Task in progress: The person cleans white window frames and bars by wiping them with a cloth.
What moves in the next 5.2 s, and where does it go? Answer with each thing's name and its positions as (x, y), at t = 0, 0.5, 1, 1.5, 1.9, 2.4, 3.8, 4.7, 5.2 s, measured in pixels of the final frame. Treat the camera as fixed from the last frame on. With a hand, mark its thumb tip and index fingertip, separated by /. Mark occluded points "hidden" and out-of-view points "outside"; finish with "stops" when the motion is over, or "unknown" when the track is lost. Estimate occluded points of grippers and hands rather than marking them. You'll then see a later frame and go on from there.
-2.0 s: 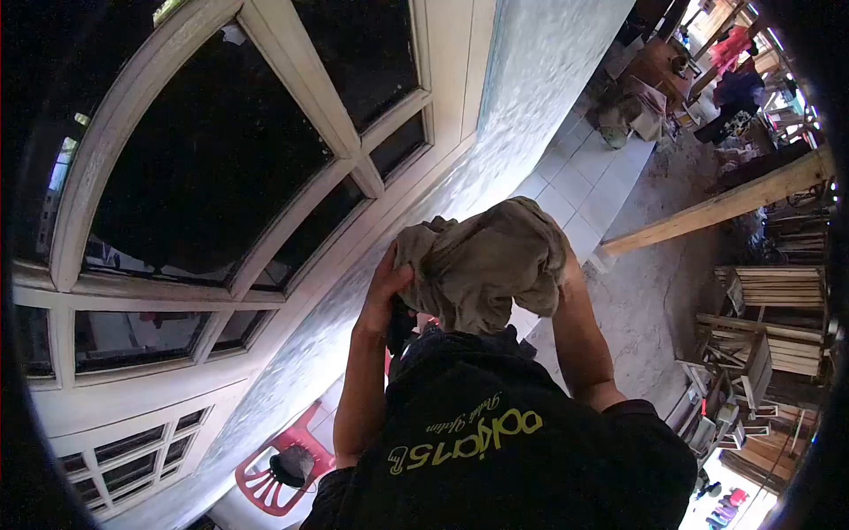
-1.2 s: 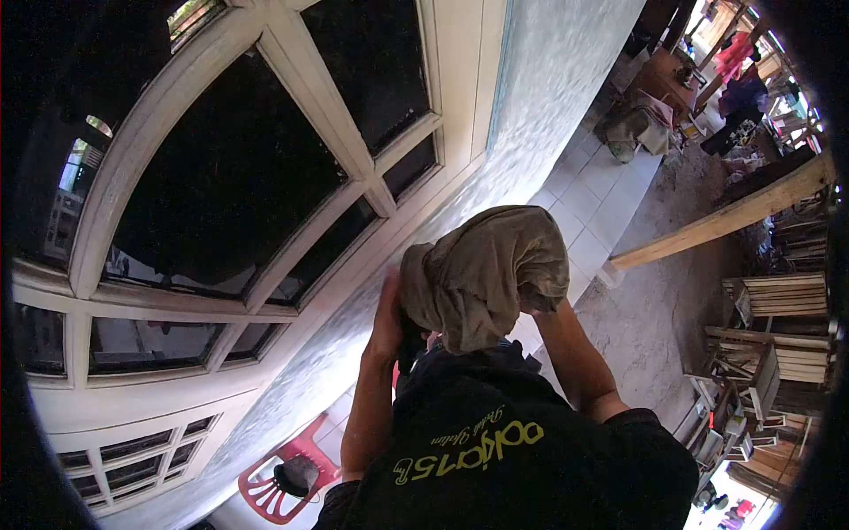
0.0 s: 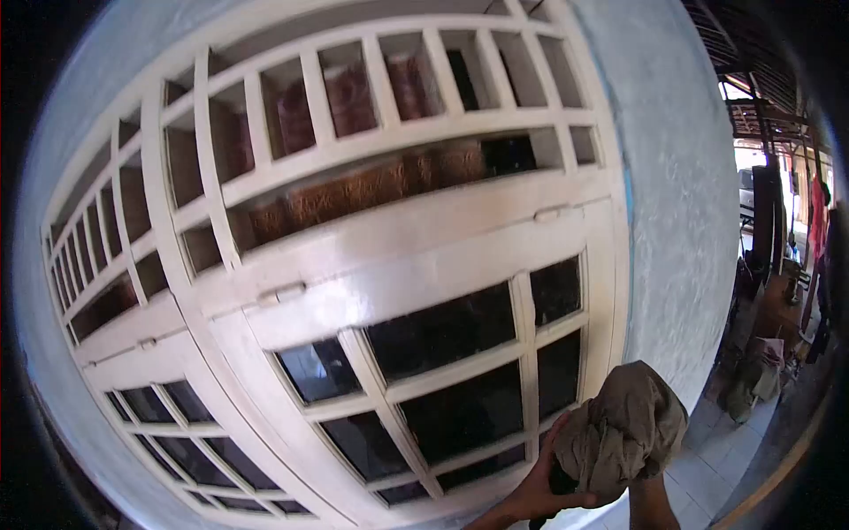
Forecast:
grey and black cloth: (621, 435) (601, 253) (550, 110) (550, 132) (591, 220) (585, 244) (565, 137) (552, 163) (551, 147)
left hand: (598, 492)/(565, 411) (603, 303)/(564, 249) (506, 101)/(573, 99) (516, 127)/(580, 121) (559, 195)/(628, 197) (542, 210)/(604, 215) (494, 170)/(590, 139) (489, 200)/(564, 172) (492, 177)/(574, 162)
right hand: (634, 413)/(624, 394) (630, 175)/(599, 174) (463, 37)/(492, 54) (474, 68)/(500, 81) (512, 151)/(544, 162) (514, 182)/(538, 180) (489, 84)/(507, 81) (482, 98)/(497, 85) (474, 71)/(498, 62)

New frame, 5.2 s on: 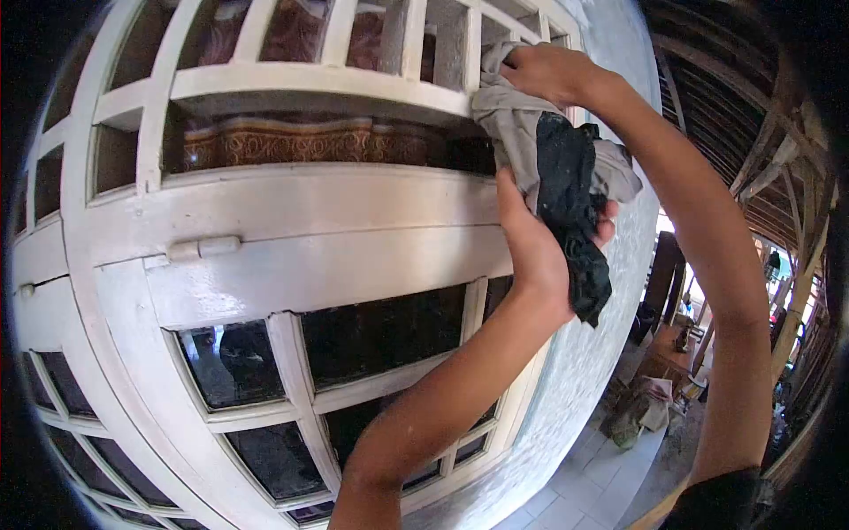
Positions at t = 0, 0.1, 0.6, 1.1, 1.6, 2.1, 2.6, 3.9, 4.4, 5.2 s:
grey and black cloth: (554, 162) (555, 192) (556, 150) (533, 204) (544, 210) (548, 183) (563, 154) (576, 406) (552, 252) (298, 298)
left hand: (503, 170)/(589, 181) (500, 205)/(591, 211) (502, 144)/(595, 161) (465, 209)/(561, 213) (483, 212)/(587, 222) (485, 179)/(584, 194) (500, 147)/(596, 168) (532, 438)/(530, 409) (507, 247)/(552, 253) (294, 427)/(297, 370)
right hand: (500, 66)/(516, 69) (510, 99)/(523, 99) (491, 70)/(502, 68) (498, 87)/(522, 106) (501, 103)/(512, 108) (502, 74)/(509, 69) (504, 49)/(520, 51) (626, 371)/(608, 348) (560, 173)/(549, 179) (339, 340)/(312, 285)

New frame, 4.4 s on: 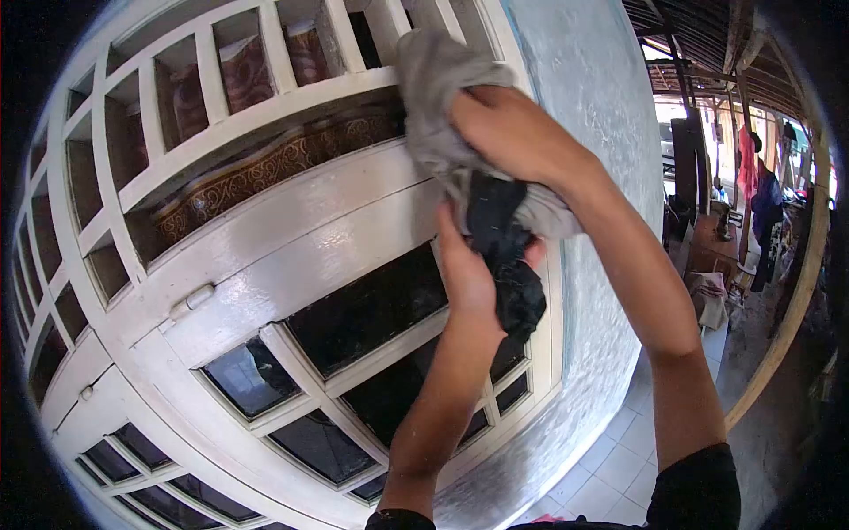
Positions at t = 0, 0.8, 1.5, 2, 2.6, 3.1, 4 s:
grey and black cloth: (488, 188) (251, 317) (456, 487) (455, 500) (474, 498) (496, 487) (480, 483)
left hand: (440, 199)/(497, 187) (291, 415)/(295, 367) outside/(392, 509) outside/(395, 524) outside/(437, 512) (469, 526)/(458, 505) (489, 508)/(471, 488)
right hand: (452, 108)/(461, 114) (247, 348)/(234, 312) (496, 441)/(484, 443) (511, 444)/(495, 453) (499, 452)/(484, 461) (510, 440)/(496, 451) (498, 500)/(492, 474)

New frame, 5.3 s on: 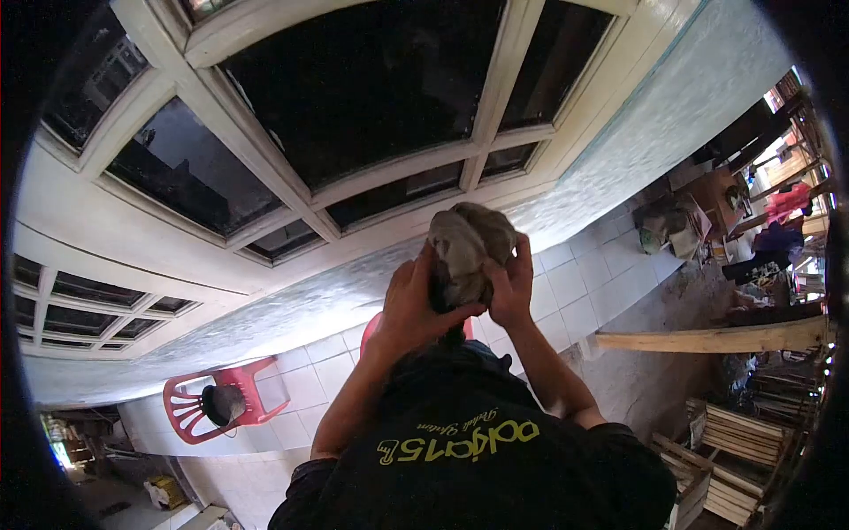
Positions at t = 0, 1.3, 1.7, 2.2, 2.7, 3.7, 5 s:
grey and black cloth: (467, 252) (541, 223) (683, 190) hidden hidden hidden hidden
left hand: (476, 311)/(434, 237) (498, 325)/(483, 236) (429, 317)/(430, 267) (309, 297)/(300, 273) (309, 298)/(295, 254) (148, 152)/(97, 133) (139, 154)/(105, 138)
right hand: (487, 258)/(498, 234) (616, 185)/(561, 157) (755, 167)/(722, 132) unknown

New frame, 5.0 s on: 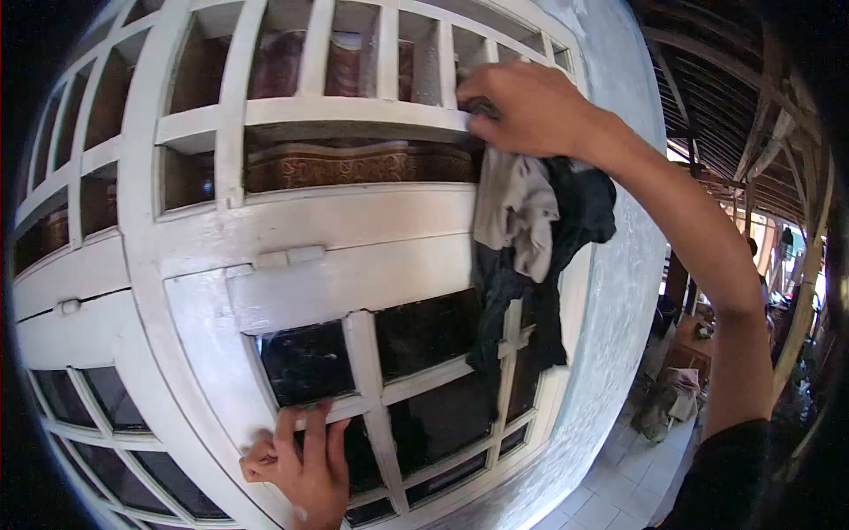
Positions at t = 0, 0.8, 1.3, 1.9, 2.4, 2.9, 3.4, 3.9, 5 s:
grey and black cloth: (528, 225) (604, 268) (567, 272) (489, 283) (417, 297) (412, 485) (431, 418) (470, 394) (629, 231)
left hand: (333, 430)/(316, 412) (522, 460)/(520, 420) (474, 522)/(474, 495) outside/(511, 523) outside (494, 502)/(317, 444) (478, 469)/(372, 436) (496, 465)/(400, 450) (598, 170)/(579, 142)
right hand: (482, 116)/(469, 95) (588, 149)/(569, 110) (558, 166)/(545, 127) (509, 161)/(506, 110) (349, 158)/(350, 100) (361, 438)/(338, 353) (471, 406)/(450, 311) (526, 333)/(509, 306) (482, 89)/(481, 71)

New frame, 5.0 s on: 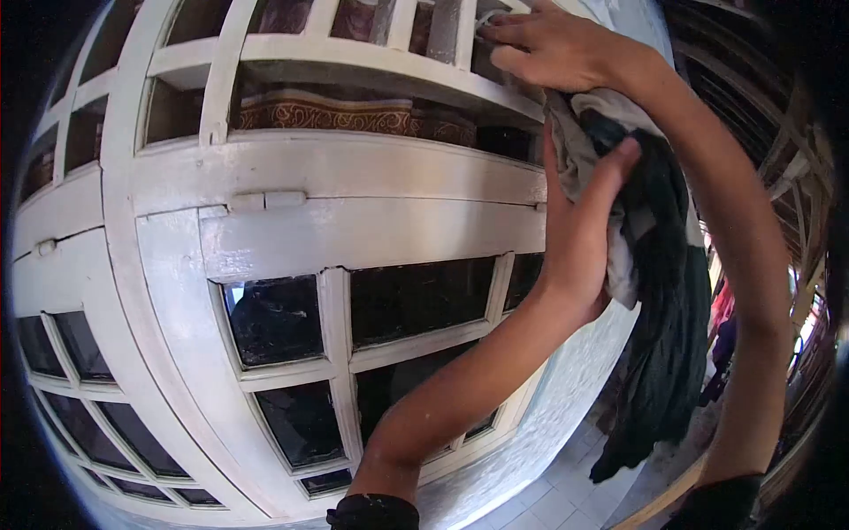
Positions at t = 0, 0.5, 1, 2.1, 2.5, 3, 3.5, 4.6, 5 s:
grey and black cloth: (637, 225) (609, 245) (579, 250) (597, 235) (588, 233) (603, 231) (587, 233) (572, 242) (572, 278)
left hand: (616, 152)/(597, 124) (582, 172)/(551, 133) (548, 189)/(583, 178) (564, 165)/(597, 156) (561, 145)/(598, 149) (579, 162)/(604, 164) (574, 167)/(588, 157) (563, 188)/(594, 187) (589, 273)/(570, 215)
right hand: (501, 53)/(503, 38) (481, 82)/(491, 68) (470, 80)/(494, 73) (503, 43)/(496, 20) (498, 45)/(485, 23) (527, 41)/outside (513, 46)/(494, 22) (490, 57)/(500, 60) (513, 79)/(499, 75)

